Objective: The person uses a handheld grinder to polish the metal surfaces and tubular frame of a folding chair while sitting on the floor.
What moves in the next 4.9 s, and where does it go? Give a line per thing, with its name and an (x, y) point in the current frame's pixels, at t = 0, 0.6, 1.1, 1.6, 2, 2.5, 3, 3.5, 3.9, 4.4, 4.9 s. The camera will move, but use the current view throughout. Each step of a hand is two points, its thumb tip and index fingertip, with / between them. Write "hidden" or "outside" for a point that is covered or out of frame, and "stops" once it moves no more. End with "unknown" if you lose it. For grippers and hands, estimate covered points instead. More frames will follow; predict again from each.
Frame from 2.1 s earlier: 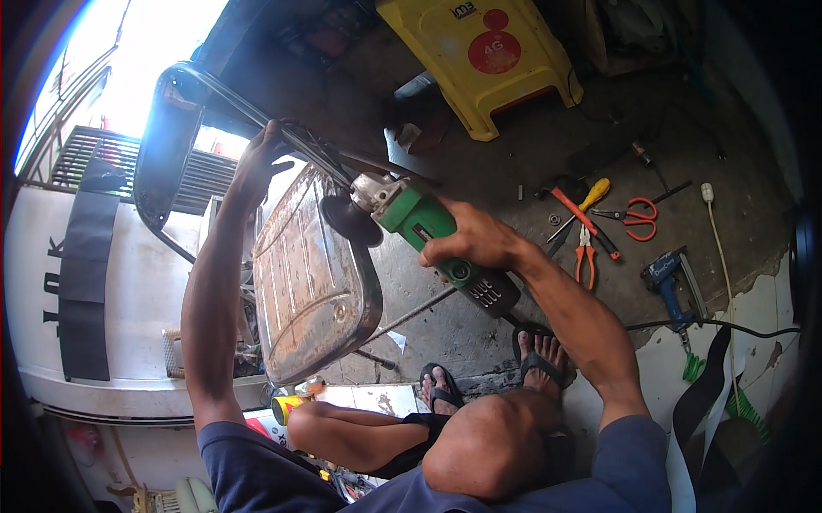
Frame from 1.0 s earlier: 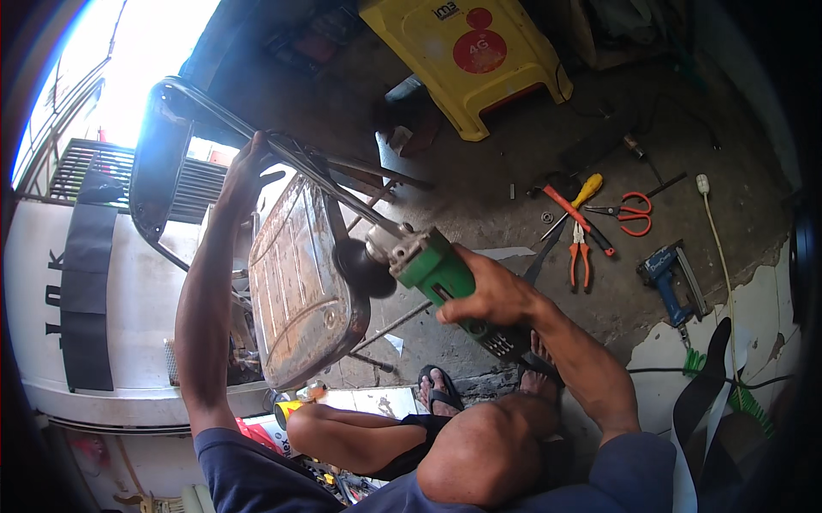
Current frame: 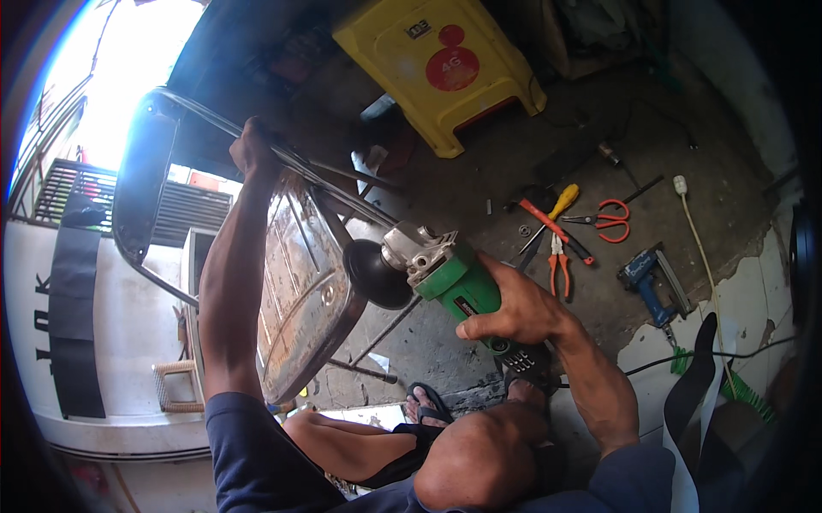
green angle grinder: (453, 285) (445, 349) (442, 343) (441, 272) (422, 248) (378, 211) (417, 254) (386, 352) (408, 335) (403, 372) (426, 348)
rusty metal folding chair: (289, 264) (286, 260) (281, 266) (280, 264) (279, 269) (273, 266) (278, 261) stops
left hand: (257, 119)/(273, 124) (262, 124)/(271, 123) (257, 135)/(267, 134) (242, 133)/(251, 138) (229, 139)/(240, 144) (183, 291)/(189, 288) (222, 347)/(245, 342) (213, 349)/(242, 338) (219, 345)/(249, 334) (226, 345)/(252, 335) (238, 345)/(255, 332)
right hand: (463, 329)/(456, 271) (446, 388)/(458, 316) (437, 379)/(452, 313) (446, 324)/(456, 245) (455, 291)/(452, 224) (447, 264)/(434, 196) (456, 305)/(452, 232) (424, 383)/(416, 317) (431, 373)/(438, 308) (423, 387)/(426, 338) (425, 376)/(440, 325)

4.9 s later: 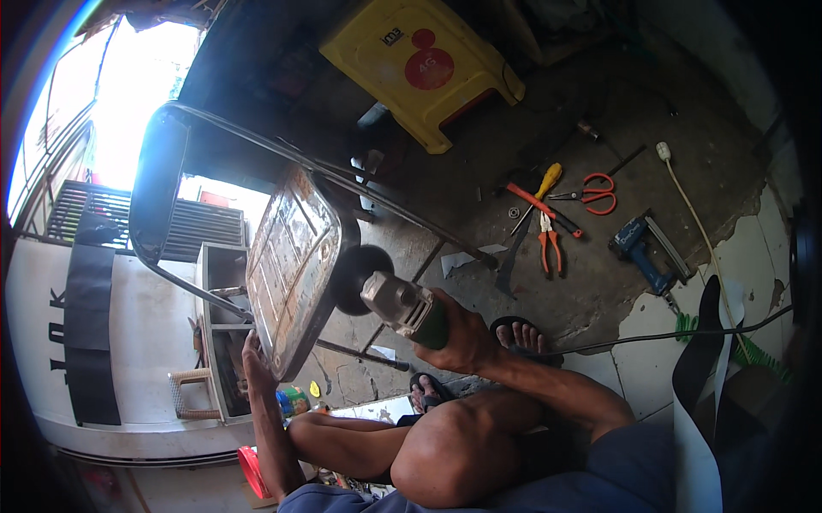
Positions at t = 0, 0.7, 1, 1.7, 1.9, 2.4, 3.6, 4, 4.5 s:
green angle grinder: (420, 315) (416, 215) (410, 214) (483, 214) (469, 219) (443, 244) (416, 264) (342, 296) (327, 230)
rusty metal folding chair: (285, 255) (284, 258) (281, 263) (276, 260) (260, 278) (242, 292) (252, 287) (249, 272) (242, 281)
left hand: (250, 335)/(267, 323) (255, 337)/(270, 332) (254, 339)/(265, 335) (297, 344)/(293, 314) (272, 367)/(262, 340) (200, 224)/(210, 227) (224, 421)/(223, 425) (201, 354)/(211, 363) (209, 354)/(216, 359)
right hand: (422, 345)/(430, 291) (425, 255)/(419, 208) (430, 249)/(415, 202) (482, 241)/(475, 223) (468, 245)/(464, 225) (443, 269)/(445, 247) (414, 291)/(415, 245) (368, 322)/(349, 266) (353, 264)/(343, 211)

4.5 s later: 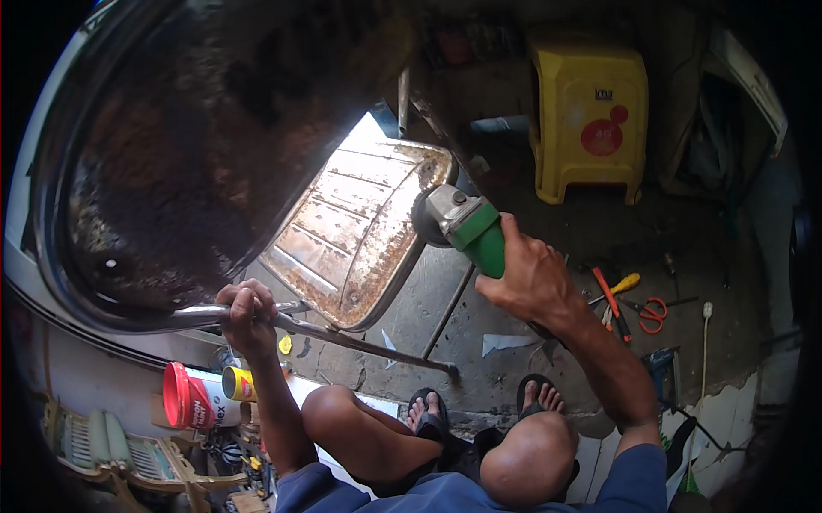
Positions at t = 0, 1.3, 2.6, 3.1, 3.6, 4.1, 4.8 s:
green angle grinder: (475, 232) (376, 296) (399, 266) (406, 270) (462, 158) (447, 208) (458, 196)
rusty metal folding chair: (334, 224) (298, 264) (297, 272) (318, 267) (333, 248) (350, 239) (342, 238)
left hand: (242, 292)/(246, 302) (269, 281)/(276, 295) (268, 285)/(268, 290) (257, 286)/(259, 294) (260, 284)/(260, 291) (254, 289)/(263, 309) (249, 290)/(265, 315)
right hand: (487, 284)/(500, 224) (405, 338)/(415, 280) (420, 302)/(432, 246) (435, 300)/(441, 243) (481, 199)/(496, 149) (475, 247)/(485, 196) (484, 226)/(494, 175)

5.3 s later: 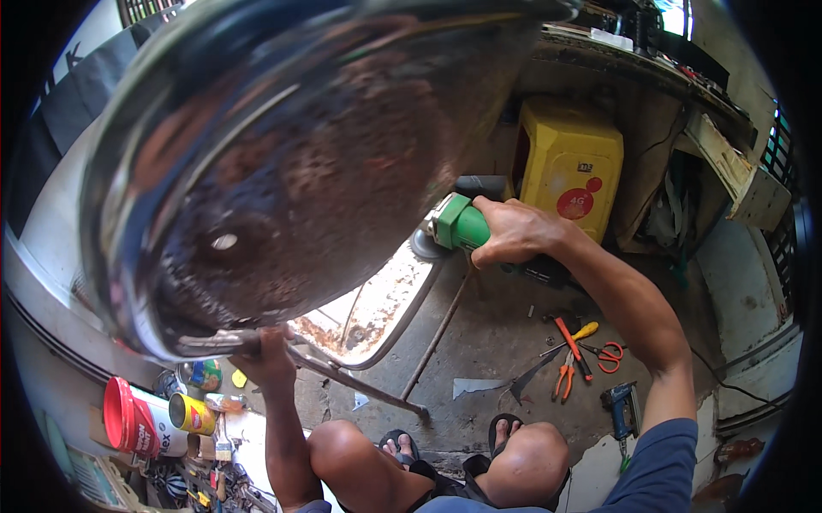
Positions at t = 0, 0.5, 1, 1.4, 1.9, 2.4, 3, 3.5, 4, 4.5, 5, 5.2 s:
green angle grinder: (459, 224) (383, 300) (328, 317) (328, 320) (366, 330) (385, 341) (395, 337) (496, 208) (509, 263) (490, 270) (477, 322) (497, 267)
rusty metal folding chair: (349, 282) (337, 288) (347, 273) (351, 275) (366, 287) (373, 286) (374, 278) (367, 263) (369, 250) (366, 247) (368, 249) (375, 246)
left hand: (262, 316)/(267, 330) (276, 319)/(257, 308) (272, 316)/(271, 307) (272, 319)/(277, 312) (296, 322)/(302, 326) (300, 324)/(305, 323) (292, 314)/(299, 320) (274, 303)/(283, 332) (256, 304)/(267, 333) (251, 311)/(259, 343) (246, 313)/(255, 345) (250, 306)/(258, 343)
right hand: (484, 262)/(485, 219) (420, 329)/(420, 290) (367, 342)/(361, 297) (365, 352)/(359, 308) (402, 365)/(398, 317) (420, 377)/(418, 331) (431, 365)/(429, 317) (503, 248)/(518, 214) (505, 282)/(510, 263) (494, 304)/(509, 266) (485, 353)/(497, 299) (490, 306)/(505, 271)

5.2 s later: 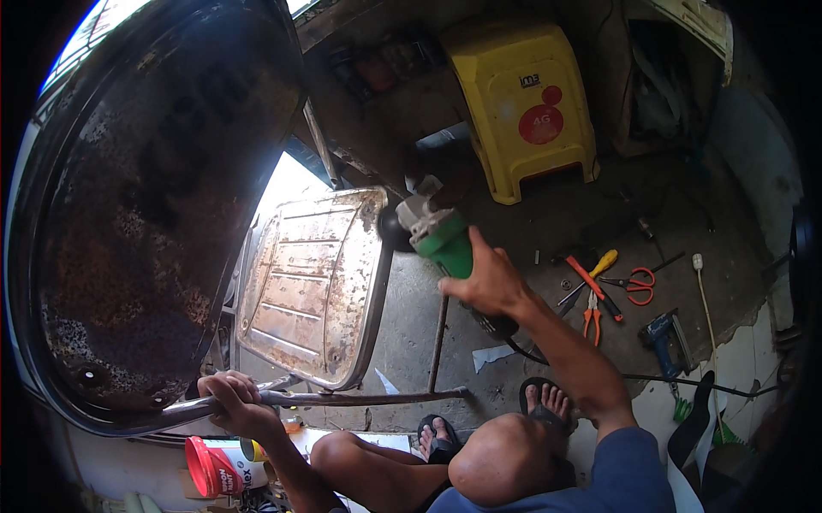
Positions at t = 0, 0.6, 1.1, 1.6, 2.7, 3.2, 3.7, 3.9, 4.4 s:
green angle grinder: (444, 242) (448, 270) (478, 273) (472, 247) (470, 268) (466, 282) (457, 305) (467, 264) (466, 257)
rusty metal folding chair: (295, 280) (295, 273) (310, 266) (302, 269) stops
left hand: (205, 374)/(227, 396) (194, 385)/(223, 406) (180, 403)/(208, 420) (184, 396)/(208, 417) (172, 391)/(202, 411) (170, 389)/(200, 409) (167, 393)/(198, 414) (165, 392)/(196, 412) (162, 385)/(195, 411)
right hand: (444, 291)/(461, 241) (443, 305)/(456, 261) (465, 312)/(478, 264) (470, 286)/(476, 241) (463, 307)/(470, 265) (454, 319)/(464, 279) (447, 334)/(464, 292) (454, 300)/(468, 263) (462, 296)/(474, 246)

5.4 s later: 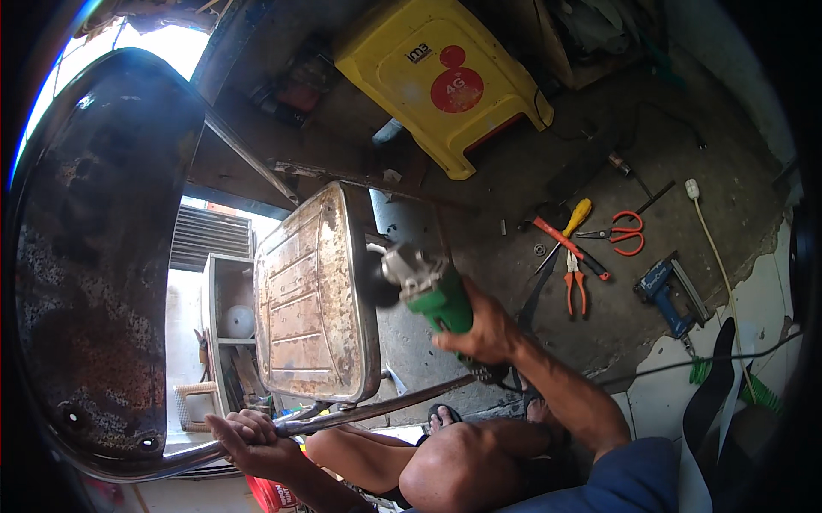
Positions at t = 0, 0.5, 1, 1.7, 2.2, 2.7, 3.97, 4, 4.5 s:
green angle grinder: (438, 298) (414, 214) (437, 298) (422, 240) (420, 316) (390, 329) (476, 385) stops
rusty metal folding chair: (295, 298) (295, 297) (298, 300) (289, 310) (288, 314) (283, 320) (306, 343) (306, 344) (313, 364)
left hand: (204, 417)/(241, 443) (205, 419)/(241, 443) (204, 418)/(241, 443) (208, 416)/(241, 440) (207, 419)/(241, 443) (207, 422)/(239, 445) (230, 421)/(228, 402) (230, 420)/(229, 402) (209, 417)/(248, 453)
right hand: (435, 336)/(440, 285) (410, 244)/(411, 209) (443, 342)/(451, 288) (438, 288)/(448, 229) (455, 353)/(443, 286) (441, 350)/(420, 288) (476, 420)/(496, 360) stops

